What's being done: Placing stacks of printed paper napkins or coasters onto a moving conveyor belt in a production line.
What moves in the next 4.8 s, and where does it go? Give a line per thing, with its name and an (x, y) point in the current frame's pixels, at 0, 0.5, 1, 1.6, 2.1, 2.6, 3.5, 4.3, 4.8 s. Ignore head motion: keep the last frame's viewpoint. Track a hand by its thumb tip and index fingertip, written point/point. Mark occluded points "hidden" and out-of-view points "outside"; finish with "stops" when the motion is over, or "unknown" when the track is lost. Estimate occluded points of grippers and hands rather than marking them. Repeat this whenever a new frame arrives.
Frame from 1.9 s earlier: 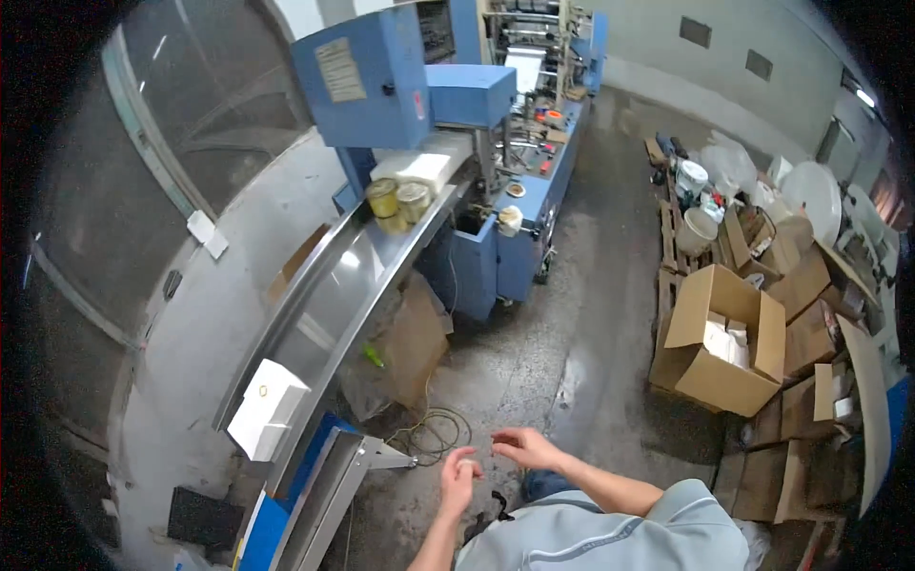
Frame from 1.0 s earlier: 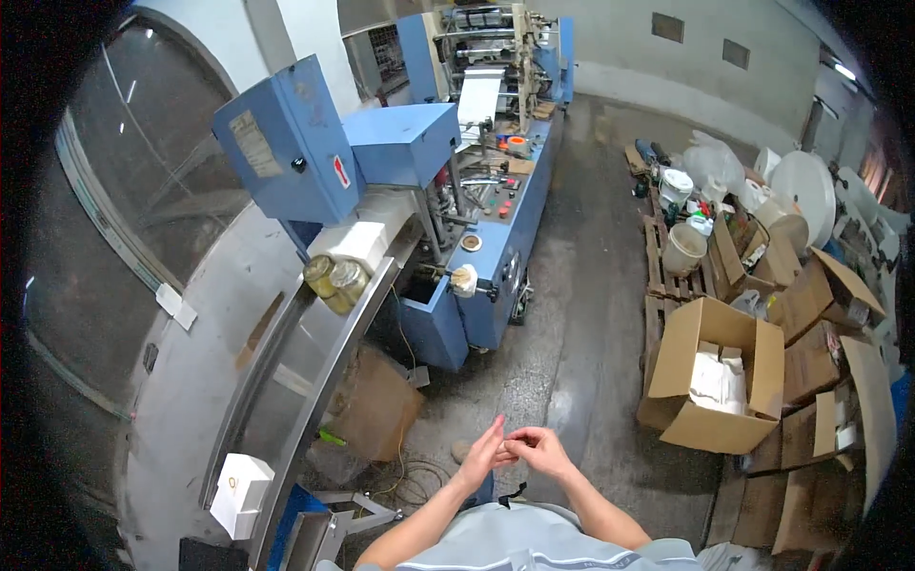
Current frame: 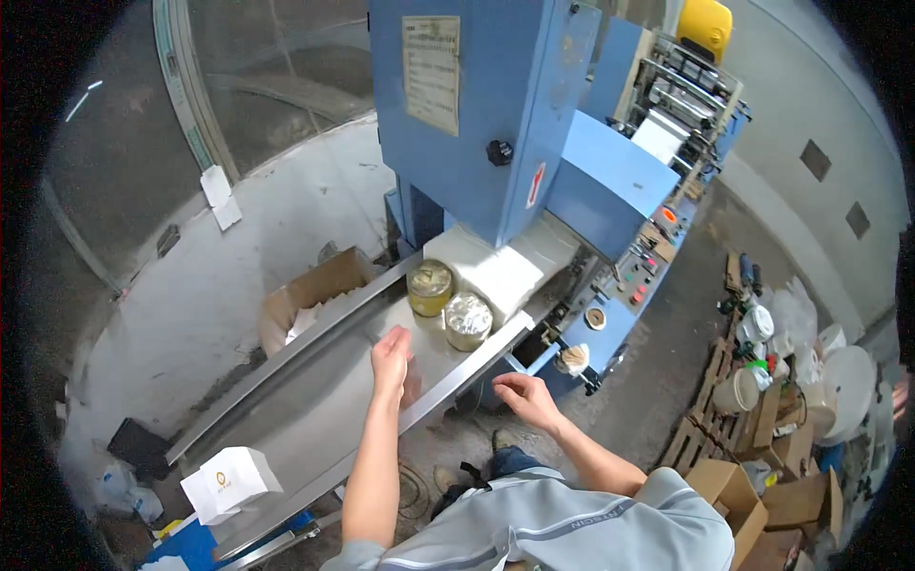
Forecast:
left hand: (414, 335)/(407, 325) (399, 289)/(382, 287) (442, 324)/(419, 299) (463, 338)/(436, 292) (464, 334)/(436, 292) (462, 339)/(437, 296) (468, 331)/(446, 294) (443, 337)/(465, 328) (429, 309)/(458, 309)
right hand: (504, 390)/(501, 384) (473, 325)/(469, 310) (483, 313)/(471, 302) (468, 316)/(456, 313) (465, 321)/(453, 316) (465, 325)/(452, 320) (480, 308)/(467, 308) (492, 397)/(473, 348) (477, 393)/(463, 354)

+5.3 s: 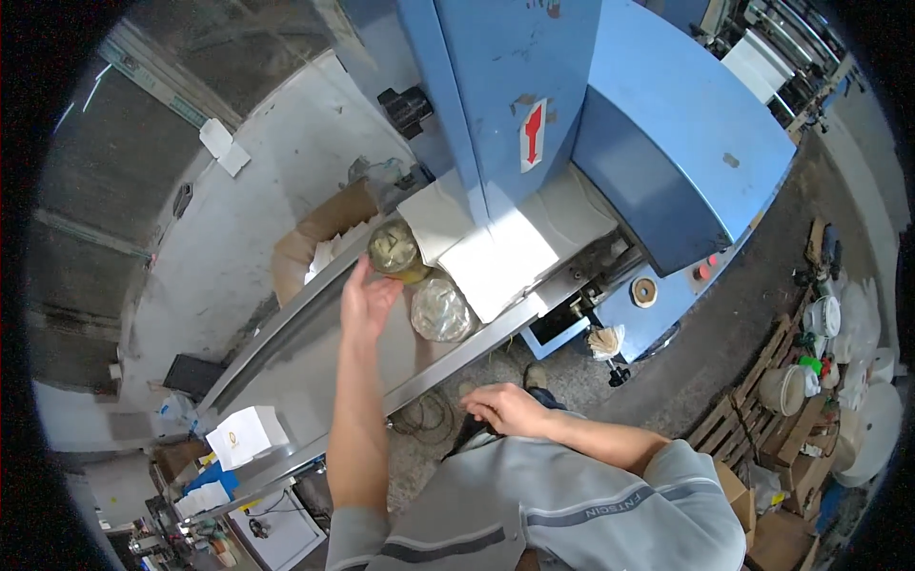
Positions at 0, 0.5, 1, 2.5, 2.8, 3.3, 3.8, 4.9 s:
foil-topped round weight: (442, 310) (433, 321) (454, 342) (470, 285) (472, 293) (487, 286) stops
yellow tape-wrapped round weight: (395, 250) (395, 250) (395, 250) (395, 250) (395, 250) (383, 276) (402, 312) (446, 228)
plain white napkin stack: hidden hidden hidden (306, 363) (292, 375) stops
napkin stack with orange logo: hidden hidden hidden hidden hidden (427, 230) (442, 236) (334, 301)
left hand: (368, 257)/(385, 257) (373, 313)/(380, 308) (412, 308)/(433, 303) (298, 386)/(301, 376) (270, 391)/(260, 376) (365, 263)/(360, 253) (455, 197)/(419, 193) (320, 292)/(317, 271)
right hand: (476, 409)/(470, 401) (442, 335)/(415, 307) (471, 369)/(459, 285) (460, 317)/(463, 257) (445, 313)/(442, 261) (405, 298)/(386, 255) (397, 338)/(393, 297) (435, 250)/(427, 215)

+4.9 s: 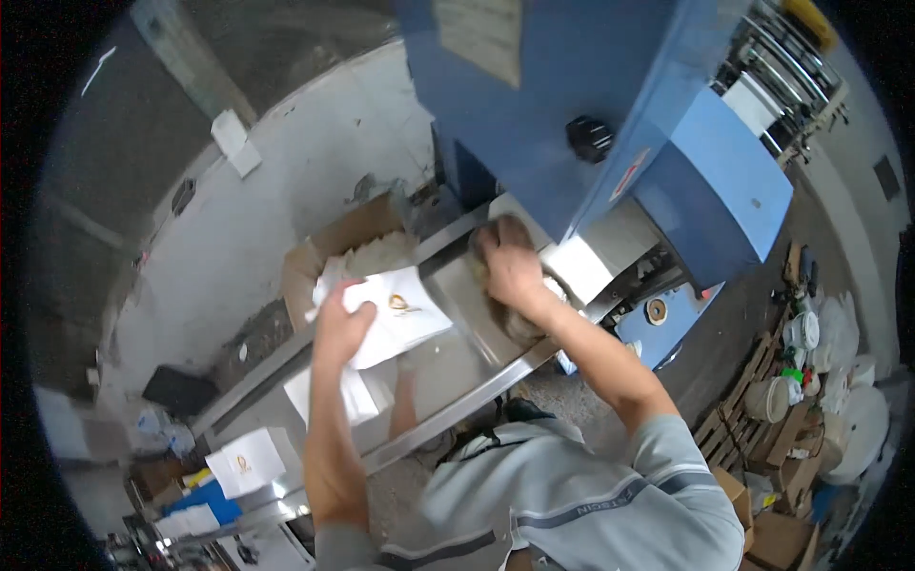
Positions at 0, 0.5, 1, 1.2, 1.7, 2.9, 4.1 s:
napkin stack with orange logo: (392, 314) (416, 331) (418, 327) (421, 327) (425, 327) (409, 353) (431, 344)
left hand: (372, 305)/(363, 283) (408, 326)/(393, 316) (421, 325)/(402, 311) (434, 322)/(383, 307) (421, 330)/(374, 311) (416, 350)/(393, 335) (388, 354)/(415, 334)
right hand: (488, 269)/(484, 234) (452, 302)/(447, 314) (448, 323)/(449, 307) (455, 318)/(454, 310) (463, 309)/(459, 307) (440, 333)/(444, 324) (450, 320)/(463, 302)

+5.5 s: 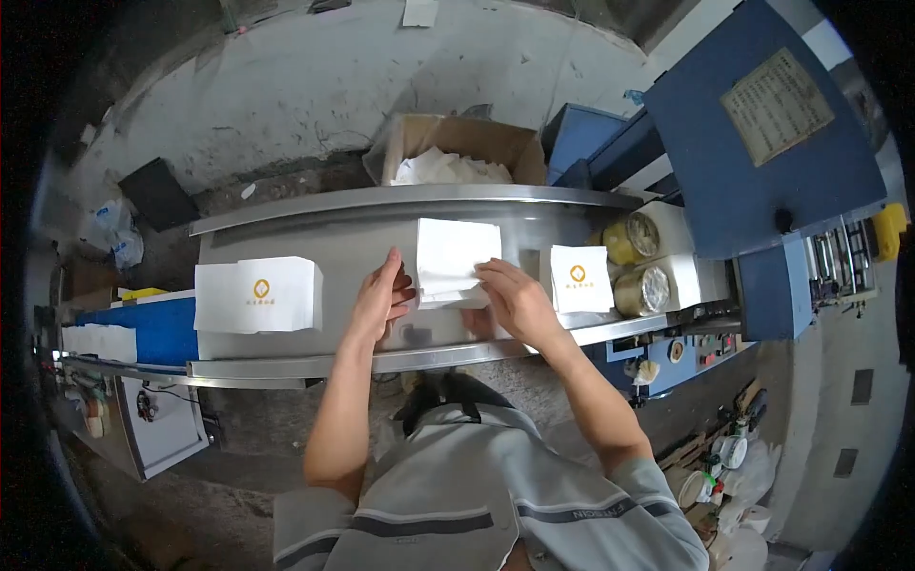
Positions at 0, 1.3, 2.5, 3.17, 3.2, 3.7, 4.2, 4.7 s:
plain white napkin stack: (457, 263) (457, 263) (476, 264) (469, 260) stops
left hand: (399, 251)/(407, 268) (410, 248)/(410, 264) (478, 252)/(466, 256) (489, 259)/(467, 253) (488, 259)/(466, 253) (489, 262)/(467, 251) (497, 263)/(472, 250) (475, 265)/(464, 247)
right hand: (494, 288)/(487, 274) (498, 244)/(498, 243) (507, 264)/(498, 254) (504, 264)/(500, 260) (503, 264)/(500, 261) (506, 268)/(502, 258) (502, 277)/(503, 261) (512, 272)/(508, 262)

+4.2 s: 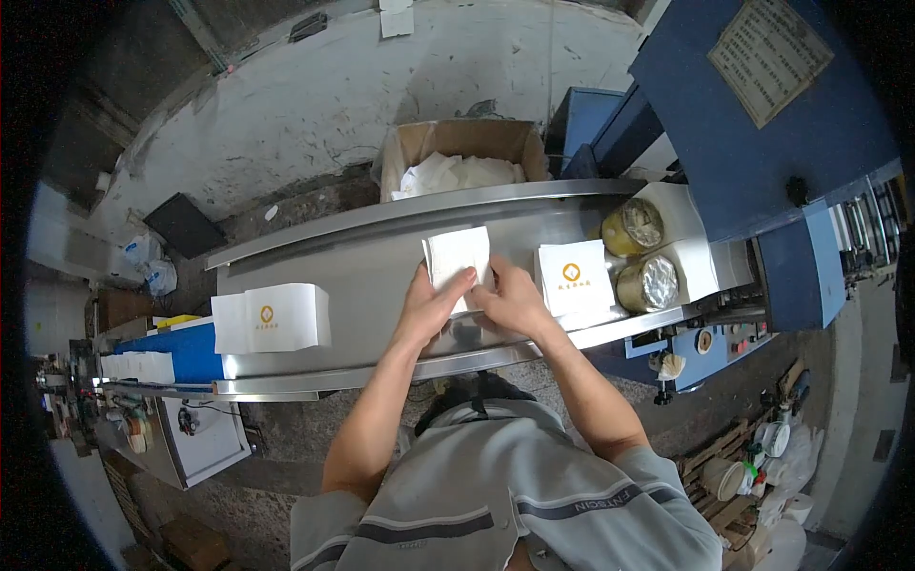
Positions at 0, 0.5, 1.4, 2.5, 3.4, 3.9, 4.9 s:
plain white napkin stack: (457, 267) (454, 265) (447, 263) (449, 275) (452, 285) (445, 287) (431, 305)
left hand: (474, 273)/(456, 260) (456, 276)/(448, 258) (441, 267)/(443, 254) (410, 279)/(436, 265) (432, 287)/(438, 275) (425, 285)/(435, 279) (395, 277)/(411, 277)
right hand: (481, 286)/(485, 269) (491, 280)/(491, 270) (464, 310)/(470, 262) (508, 259)/(491, 259) (484, 285)/(478, 264) (474, 295)/(474, 271) (461, 296)/(463, 287)

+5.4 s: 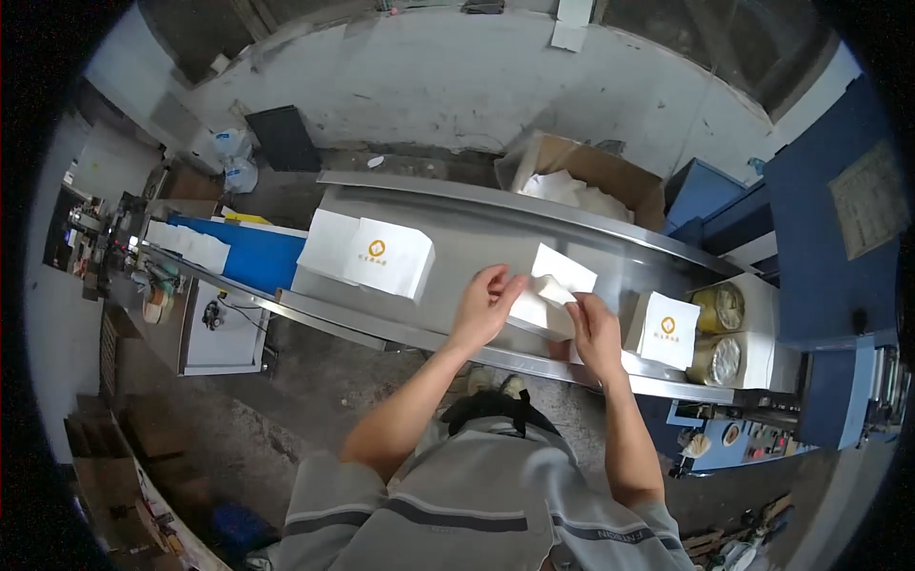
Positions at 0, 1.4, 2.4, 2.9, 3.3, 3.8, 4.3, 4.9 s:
thin bunch of white napkins: (562, 274) (334, 249) (319, 238) (323, 239) (323, 236) (323, 236) (323, 236) hidden
few white napkins: hidden hidden hidden hidden hidden hidden (516, 282) (344, 234)
left hand: (527, 281)/(510, 271) (337, 242)/(348, 234) (325, 228)/(331, 221) (320, 222)/(339, 233) (297, 219)/(308, 219) (372, 253)/(381, 236) (496, 267)/(517, 290) (318, 232)/(330, 228)
right hand: (576, 306)/(578, 302) (376, 257)/(394, 243) (356, 248)/(376, 228) (361, 265)/(379, 249) (482, 314)/(499, 292) (547, 326)/(550, 315) (533, 318)/(535, 304) (366, 226)/(392, 203)

